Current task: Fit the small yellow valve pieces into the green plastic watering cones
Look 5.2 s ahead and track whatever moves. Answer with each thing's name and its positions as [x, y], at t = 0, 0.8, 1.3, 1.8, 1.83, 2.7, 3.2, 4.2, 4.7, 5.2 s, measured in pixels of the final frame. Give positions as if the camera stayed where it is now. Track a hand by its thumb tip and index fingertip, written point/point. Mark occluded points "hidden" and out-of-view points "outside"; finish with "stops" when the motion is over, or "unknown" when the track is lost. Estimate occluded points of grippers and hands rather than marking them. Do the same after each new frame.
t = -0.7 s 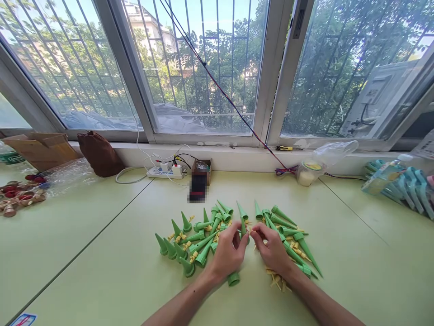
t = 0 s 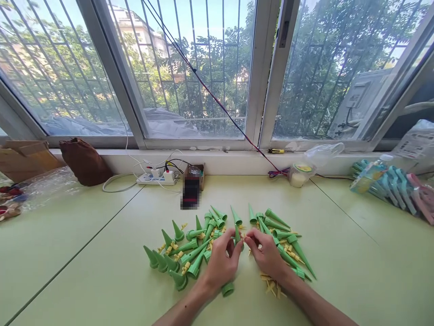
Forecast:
right hand: [246, 237]/[247, 246] [246, 237]/[250, 248] [246, 236]/[249, 248] [246, 237]/[247, 247] [246, 237]/[247, 248] [246, 237]/[247, 247] [245, 239]/[250, 249] [245, 240]/[239, 240] [245, 238]/[241, 241] [245, 240]/[250, 252]

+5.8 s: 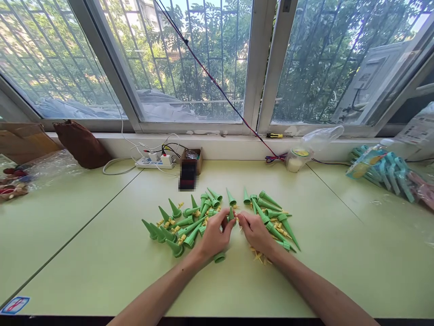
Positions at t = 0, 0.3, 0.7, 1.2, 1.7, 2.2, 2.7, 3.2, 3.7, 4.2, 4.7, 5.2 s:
small yellow valve piece: [236, 216] [235, 216] [237, 216] [241, 222] [243, 223] [245, 222] [245, 221] [242, 223] [244, 224] [243, 223] [241, 218] [244, 219]
left hand: [234, 219]/[233, 223] [235, 219]/[233, 219] [234, 221]/[236, 216] [231, 212]/[236, 216] [236, 215]/[234, 213] [240, 221]/[237, 214] [239, 219]/[236, 214] [229, 210]/[235, 221] [233, 214]/[238, 214] [235, 217]/[239, 212] [232, 213]/[237, 211] [238, 222]/[235, 209]
right hand: [238, 214]/[242, 228] [236, 217]/[238, 227] [238, 214]/[242, 228] [241, 213]/[242, 226] [243, 212]/[244, 224] [248, 210]/[246, 224] [248, 210]/[247, 226] [244, 215]/[244, 230] [244, 214]/[245, 228] [245, 212]/[247, 226] [240, 217]/[244, 228] [244, 211]/[250, 225]

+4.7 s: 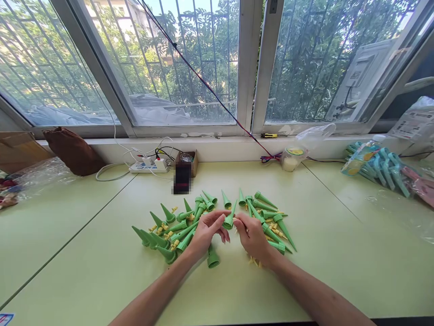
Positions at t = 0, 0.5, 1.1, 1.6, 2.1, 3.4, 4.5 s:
left hand: [226, 216]/[232, 214] [233, 225]/[230, 212] [235, 226]/[233, 214] [234, 222]/[232, 212] [231, 220]/[234, 212] [231, 217]/[231, 224] [232, 223]/[230, 226]

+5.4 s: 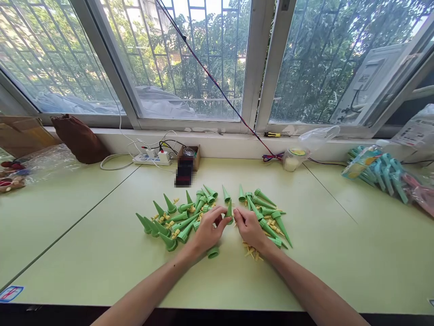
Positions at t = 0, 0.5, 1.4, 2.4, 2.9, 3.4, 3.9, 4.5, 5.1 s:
left hand: [231, 217]/[228, 220] [233, 218]/[226, 221] [234, 216]/[228, 220] [231, 213]/[228, 223] [231, 213]/[228, 224] [232, 214]/[229, 224] [232, 215]/[228, 224] [229, 214]/[231, 212] [232, 217]/[235, 209]
right hand: [234, 210]/[240, 222] [234, 212]/[241, 224] [234, 212]/[241, 224] [227, 218]/[234, 228] [227, 220]/[237, 229] [225, 221]/[236, 229] [225, 222]/[236, 229] [227, 216]/[235, 227] [233, 209]/[233, 222]

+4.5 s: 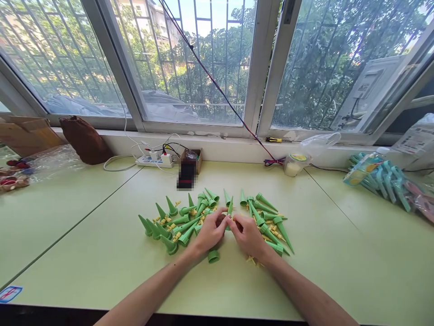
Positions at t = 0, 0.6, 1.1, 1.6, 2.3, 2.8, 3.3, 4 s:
green plastic watering cone: [230, 213] [230, 219] [229, 223] [229, 228] stops
small yellow valve piece: [232, 217] [235, 219] [237, 222] [239, 226] stops
left hand: [231, 218]/[232, 216] [234, 221]/[237, 213] [237, 228]/[237, 215] [236, 233]/[235, 225] [238, 234]/[236, 222] [240, 233]/[237, 224] [236, 224]/[235, 225] [236, 225]/[235, 227]
right hand: [229, 220]/[237, 231] [235, 213]/[235, 226] [239, 209]/[239, 219] [246, 209]/[243, 202] [248, 212]/[245, 205] [249, 214]/[244, 209] [248, 213]/[244, 211] [247, 213]/[243, 214]

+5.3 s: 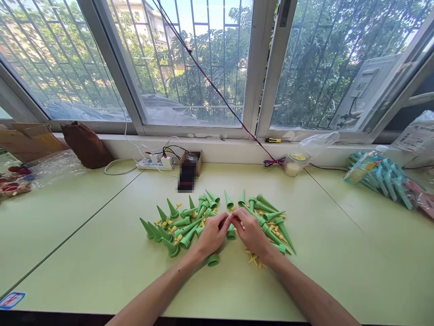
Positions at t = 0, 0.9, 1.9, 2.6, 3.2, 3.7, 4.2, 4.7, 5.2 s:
left hand: [232, 217]/[228, 229] [233, 216]/[232, 224] [235, 227]/[235, 234] [237, 232]/[235, 234] stops

